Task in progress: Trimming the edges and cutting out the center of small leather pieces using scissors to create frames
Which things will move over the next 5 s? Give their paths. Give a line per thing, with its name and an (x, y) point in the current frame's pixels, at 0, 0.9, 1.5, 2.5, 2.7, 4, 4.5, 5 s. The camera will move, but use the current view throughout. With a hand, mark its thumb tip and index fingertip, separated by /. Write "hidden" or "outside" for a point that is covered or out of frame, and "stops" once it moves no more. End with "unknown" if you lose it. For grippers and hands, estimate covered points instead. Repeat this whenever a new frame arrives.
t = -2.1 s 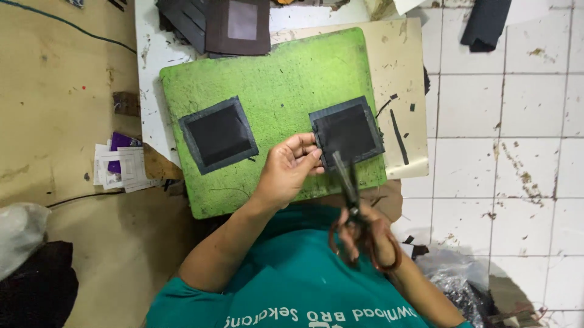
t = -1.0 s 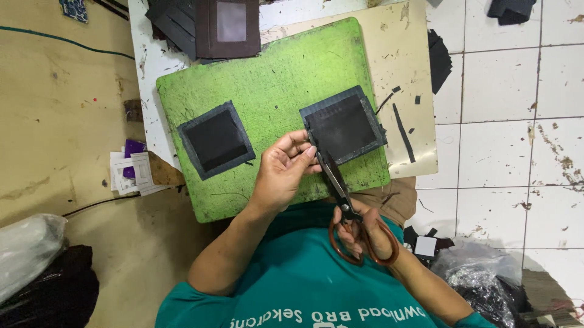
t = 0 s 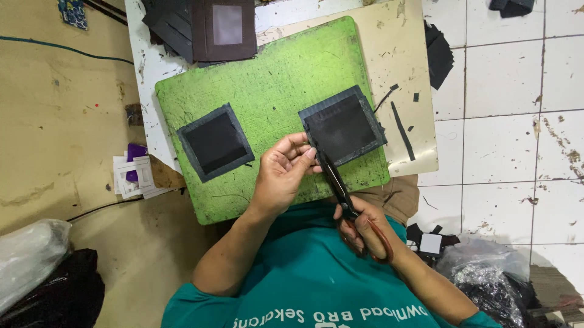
black leather square with gray border: (342, 127) (344, 132) (347, 136) (352, 144) (352, 147) (356, 155) stops
left hand: (309, 151)/(311, 137) (313, 154)/(317, 141) (314, 159)/(318, 147) (314, 158)/(322, 156) (314, 160)/(322, 157) (309, 152)/(316, 151) stops

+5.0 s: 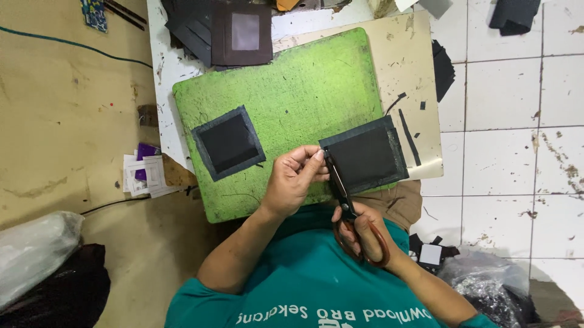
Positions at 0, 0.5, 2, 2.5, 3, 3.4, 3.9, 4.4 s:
large scissors with reddish-brown handles: (348, 209) (348, 210) (406, 207) (386, 208) (384, 206) (380, 207) (372, 185) (346, 178)
black leather square with gray border: (364, 156) (364, 158) (341, 169) (341, 169) (341, 169) (337, 164) (335, 169) (332, 166)
left hand: (320, 154)/(327, 153) (322, 155)/(329, 156) (409, 131)/(416, 115) (334, 118)/(330, 121) (305, 163)/(304, 143) (313, 160)/(318, 158) (317, 166)/(323, 165) (320, 175)/(328, 173)
right hand: (362, 212)/(331, 218) (360, 212)/(331, 220) (443, 214)/(386, 216) (409, 209)/(371, 219) (403, 203)/(367, 213) (392, 205)/(364, 213) (345, 187)/(356, 174) (328, 175)/(332, 169)

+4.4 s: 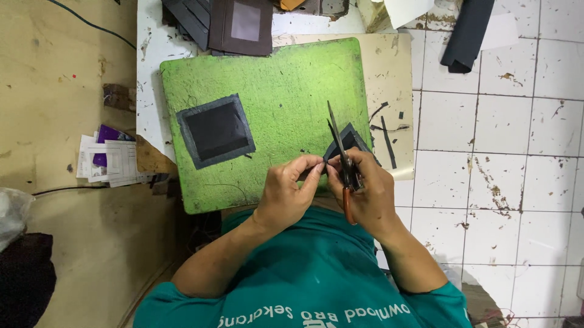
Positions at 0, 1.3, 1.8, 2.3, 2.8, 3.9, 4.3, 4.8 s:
large scissors with reddish-brown handles: (346, 168) (360, 160) (342, 170) (365, 156) (344, 169) (365, 197) (346, 216) (344, 211)
black leather square with gray border: (350, 148) (344, 148) (349, 144) (340, 152) (344, 145) (347, 154) (355, 151) (365, 154)
right hand: (328, 165)/(335, 158) (339, 162)/(345, 154) (337, 176)/(337, 161) (339, 162)/(347, 154) (333, 175)/(338, 160) (368, 200)/(345, 202) (373, 217)/(333, 234) (370, 214)/(328, 226)

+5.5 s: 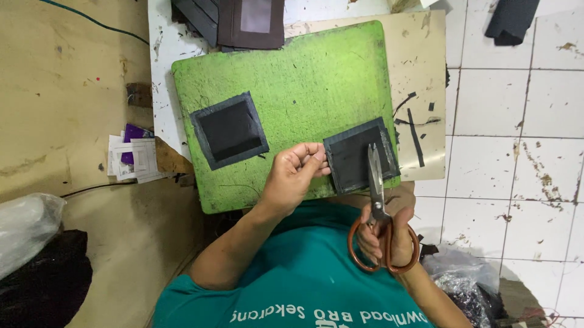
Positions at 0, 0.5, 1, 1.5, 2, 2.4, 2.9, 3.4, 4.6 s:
large scissors with reddish-brown handles: (379, 208) (366, 212) (355, 208) (354, 205) (353, 205) (354, 205) (384, 204) (404, 155) (392, 161)
black leather square with gray border: (360, 156) (364, 155) (368, 157) (369, 156) (368, 155) (368, 158) (361, 156) (361, 180) (363, 157)
left hand: (323, 153)/(329, 156) (330, 159)/(330, 151) (330, 151)/(336, 149) (332, 151)/(339, 148) (332, 151)/(340, 149) (330, 152)/(338, 152) (324, 152)/(332, 149) (337, 179)/(353, 172) (331, 158)/(339, 155)
right hand: (409, 210)/(363, 221) (390, 218)/(350, 223) (389, 206)/(336, 218) (388, 201)/(336, 216) (390, 201)/(337, 218) (388, 201)/(339, 219) (410, 209)/(359, 212) (371, 169)/(376, 158) (366, 172)/(380, 157)

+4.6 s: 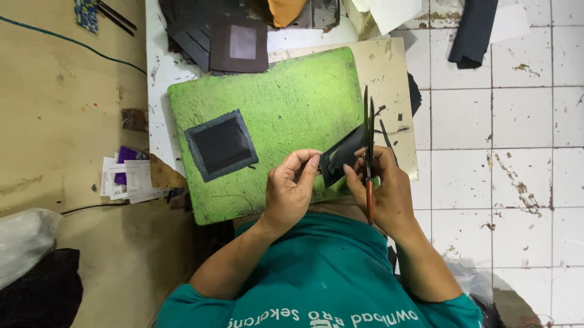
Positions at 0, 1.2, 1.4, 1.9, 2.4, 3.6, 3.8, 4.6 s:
large scissors with reddish-brown handles: (369, 159) (349, 210) (381, 193) (351, 219) (359, 225) (348, 221) (390, 221) (350, 226)
black leather square with gray border: (343, 157) (355, 165) (353, 177) (355, 167) (353, 153) (367, 177) (362, 185) (355, 174)
left hand: (315, 160)/(322, 157) (325, 154)/(328, 153) (328, 162)/(331, 161) (325, 160)/(327, 153) (325, 169)/(329, 163) (331, 170)/(336, 166) (336, 179)/(340, 175) (326, 172)/(331, 167)
right hand: (347, 171)/(358, 156) (373, 204)/(331, 216) (377, 203)/(361, 226) (380, 222)/(337, 231) (389, 224)/(348, 236) (376, 232)/(332, 227) (413, 247)/(365, 243) (380, 233)/(334, 237)

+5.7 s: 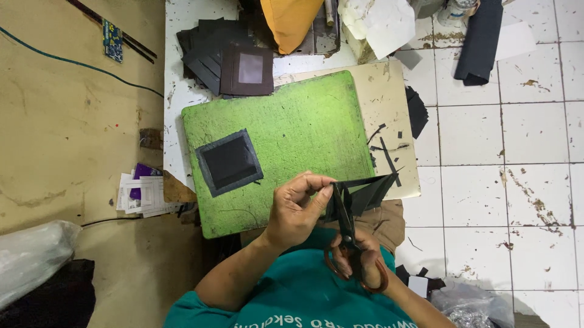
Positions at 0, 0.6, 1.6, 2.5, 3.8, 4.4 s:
large scissors with reddish-brown handles: (348, 239) (352, 241) (369, 240) (384, 208) (367, 227) (361, 237)
black leather square with gray border: (362, 195) (359, 190) (345, 197) (327, 229) (330, 250) (329, 245)
left hand: (330, 189)/(334, 185) (328, 187)/(335, 181) (327, 181)/(331, 176) (331, 208)/(337, 201) (320, 217)/(334, 231) (321, 217)/(334, 228)
right hand: (374, 251)/(334, 245) (378, 248)/(338, 252) (374, 244)/(354, 247) (345, 225)/(359, 207) (369, 239)/(366, 226) (351, 250)/(347, 243)

